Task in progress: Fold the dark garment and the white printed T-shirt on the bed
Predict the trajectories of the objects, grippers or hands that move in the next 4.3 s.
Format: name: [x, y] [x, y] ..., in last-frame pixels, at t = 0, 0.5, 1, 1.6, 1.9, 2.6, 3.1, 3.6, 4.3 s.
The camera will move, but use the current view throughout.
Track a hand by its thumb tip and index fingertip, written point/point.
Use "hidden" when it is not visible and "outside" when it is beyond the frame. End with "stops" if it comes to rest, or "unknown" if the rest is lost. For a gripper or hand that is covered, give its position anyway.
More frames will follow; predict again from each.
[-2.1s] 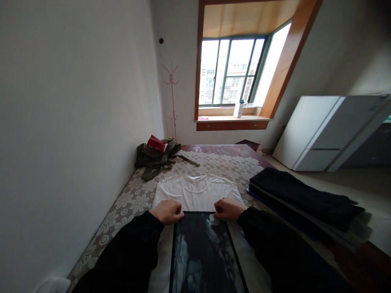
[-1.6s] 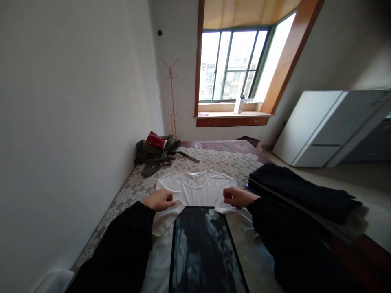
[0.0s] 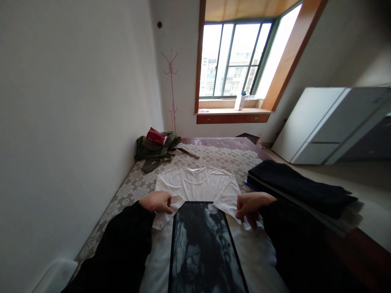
white printed T-shirt: [199, 228] [198, 227] [199, 228] [198, 226] [198, 226] [199, 220] [198, 222] [199, 221] [198, 217]
left hand: [171, 215]/[168, 209] [169, 195]/[167, 195] [166, 191]/[166, 190] [172, 190]/[167, 179] [175, 191]/[173, 179] [174, 169]/[173, 169] [174, 164]/[172, 164] [171, 167]/[171, 167] [172, 164]/[171, 164]
right hand: [240, 223]/[245, 226] [247, 221]/[250, 223] [254, 221]/[260, 224] [215, 191]/[222, 180] [214, 192]/[219, 180] [220, 168]/[220, 170] [222, 165]/[222, 166] [219, 167]/[219, 168] [220, 165]/[221, 165]

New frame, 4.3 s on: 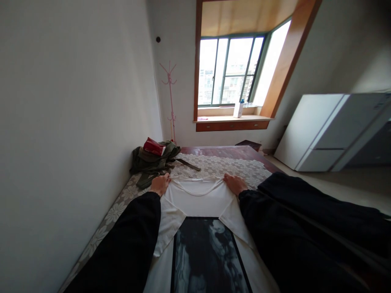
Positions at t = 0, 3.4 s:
white printed T-shirt: [202, 246] outside

